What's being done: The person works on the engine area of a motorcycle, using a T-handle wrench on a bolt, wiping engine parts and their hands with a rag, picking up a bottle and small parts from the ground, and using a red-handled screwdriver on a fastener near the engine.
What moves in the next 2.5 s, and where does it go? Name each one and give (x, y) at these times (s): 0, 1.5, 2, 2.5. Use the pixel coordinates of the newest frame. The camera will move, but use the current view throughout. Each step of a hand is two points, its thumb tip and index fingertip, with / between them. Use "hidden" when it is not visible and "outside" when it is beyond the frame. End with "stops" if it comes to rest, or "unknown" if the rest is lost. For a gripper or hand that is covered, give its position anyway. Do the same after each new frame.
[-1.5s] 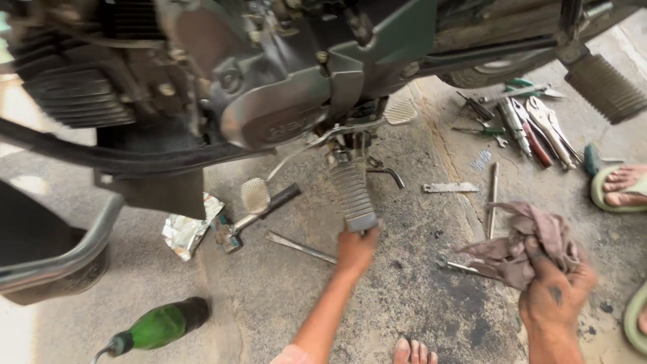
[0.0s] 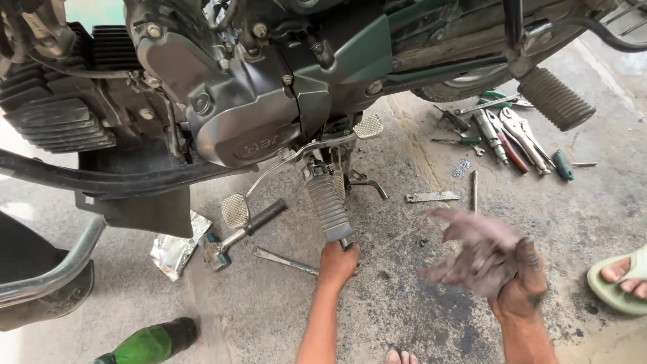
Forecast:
pinkish-brown rag: (477, 253) hidden (487, 1) (495, 10)
left hand: (354, 241)/(348, 245) (350, 240)/(341, 230) stops

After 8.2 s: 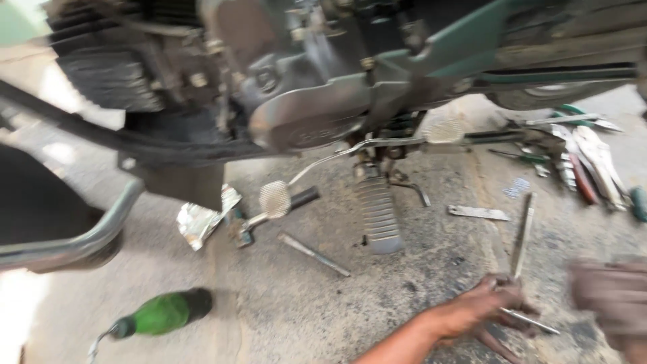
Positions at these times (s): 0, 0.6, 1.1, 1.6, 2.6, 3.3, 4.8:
pinkish-brown rag: (607, 293) (379, 338) outside (114, 138) (218, 325) (425, 283) (436, 289)
left hand: (516, 291)/(517, 284) (402, 338)/(392, 313) (16, 100)/outside (189, 137)/(85, 154) (209, 317)/(241, 273) (253, 352)/(270, 330) unknown
right hand: (608, 300)/(588, 275) (476, 306)/(470, 268) (492, 292)/(496, 259) (486, 281)/(492, 252) (486, 298)/(477, 272) (408, 309)/(412, 279) (531, 184)/(525, 176)

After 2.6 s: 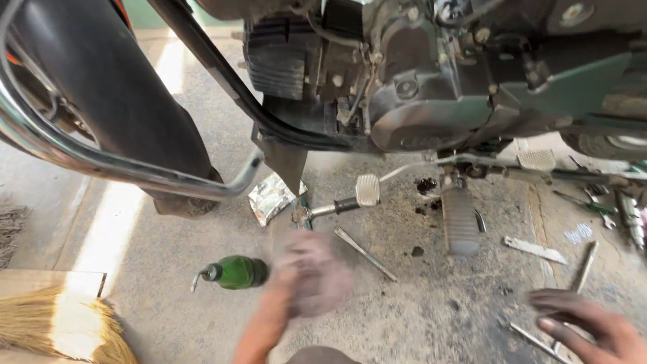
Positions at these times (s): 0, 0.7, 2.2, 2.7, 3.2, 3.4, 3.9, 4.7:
pinkish-brown rag: (315, 273) (476, 297) (485, 311) stops
T-handle wrench: (583, 278) (583, 278) (583, 278) (583, 278) (560, 276) (566, 263) (526, 265) (539, 292)
left hand: (303, 267)/(320, 243) (309, 317)/(321, 306) unknown
right hand: (542, 322)/(534, 297) (453, 320)/(460, 293) (593, 233)/(589, 224) (601, 235)/(610, 223) (550, 277)/(561, 270) (558, 272)/(568, 256) (520, 274)/(519, 257) (617, 202)/(644, 181)

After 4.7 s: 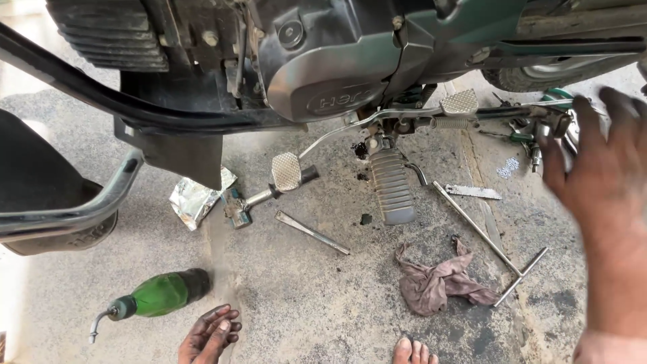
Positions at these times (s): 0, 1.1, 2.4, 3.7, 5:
T-handle wrench: (485, 237) (485, 237) (485, 237) (485, 237) (472, 223)
motorcycle side stand: (500, 113) (383, 216) (383, 222) (372, 228) (372, 228)
left hand: (224, 323)/(226, 311) (268, 280)/(274, 266) (286, 184)/(295, 195) (287, 180)/(273, 157) (290, 171)/(278, 153)
right hand: (552, 148)/(576, 122) (366, 243)/(382, 239) (378, 266)/(392, 246) (415, 211)/(450, 178) (494, 254)/(493, 236)

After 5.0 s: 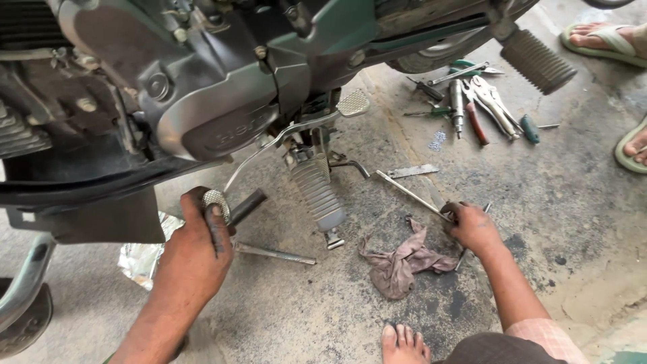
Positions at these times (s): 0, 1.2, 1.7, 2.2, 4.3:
steel impact driver: (457, 105) (446, 102) (445, 120) hidden hidden
left hand: (218, 212)/(205, 196) (220, 217)/(202, 202) (224, 217)/(209, 201) (224, 217)/(208, 199) outside
right hand: (450, 227)/(445, 211) (454, 141)/(461, 115) (459, 151)/(467, 138) (439, 153)/(439, 135) (439, 205)/(441, 193)

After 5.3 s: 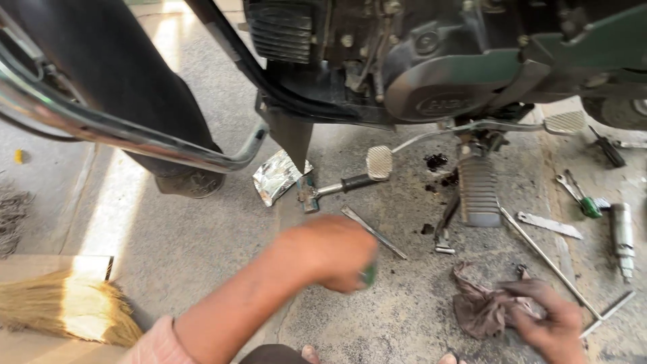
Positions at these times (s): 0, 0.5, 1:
green oil bottle with spout: (366, 273) (472, 257) (554, 245)
left hand: (344, 277)/(336, 270) (471, 328)/(469, 311) (362, 307)/(371, 289)
right hand: (505, 302)/(506, 287) (451, 323)/(471, 302) (535, 252)/(569, 241)

